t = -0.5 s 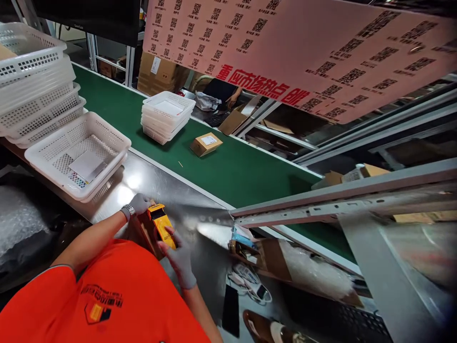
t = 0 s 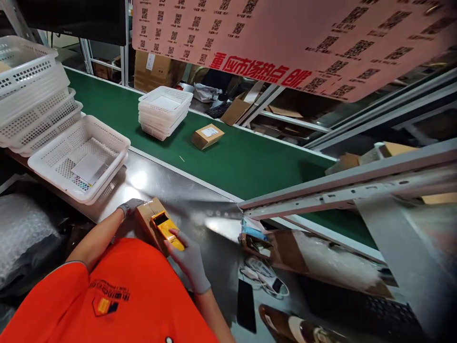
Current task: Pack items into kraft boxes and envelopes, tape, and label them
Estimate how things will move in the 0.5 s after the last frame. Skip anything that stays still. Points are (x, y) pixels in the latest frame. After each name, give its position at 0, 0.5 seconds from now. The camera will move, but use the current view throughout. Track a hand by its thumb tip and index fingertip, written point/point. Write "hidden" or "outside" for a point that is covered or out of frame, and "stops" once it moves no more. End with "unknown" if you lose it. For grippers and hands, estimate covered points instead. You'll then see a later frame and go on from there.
small kraft box: (150, 219) (152, 230)
left hand: (150, 202)/(143, 206) (149, 227)/(166, 210)

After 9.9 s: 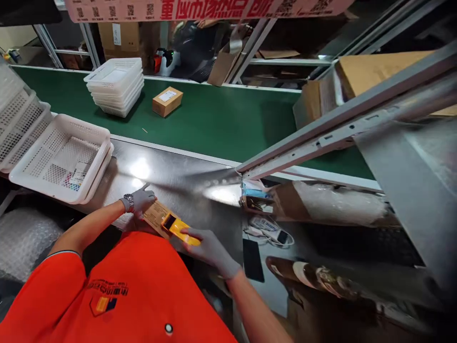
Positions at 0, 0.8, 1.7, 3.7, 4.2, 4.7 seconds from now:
small kraft box: (156, 217) hidden (168, 201) (164, 180) stops
yellow tape dispenser: (180, 230) (197, 244) (217, 226) stops
white shipping label: (79, 174) (79, 174) (79, 174) hidden (68, 170) (151, 199)
right hand: (182, 242)/(178, 232) (203, 258)/(194, 246) (167, 211)/(175, 189) (167, 206)/(171, 194) (164, 212)/(170, 199) (155, 199)/(159, 198)

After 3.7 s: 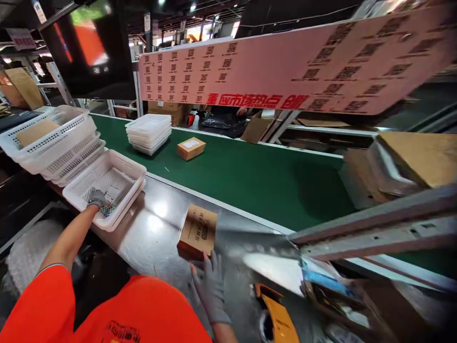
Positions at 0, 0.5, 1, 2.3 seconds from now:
white shipping label: hidden (110, 194) (183, 246) (190, 234)
right hand: (195, 262)/(202, 249) (192, 270)/(200, 255) (187, 248)/(190, 249) (197, 257)/(190, 255)

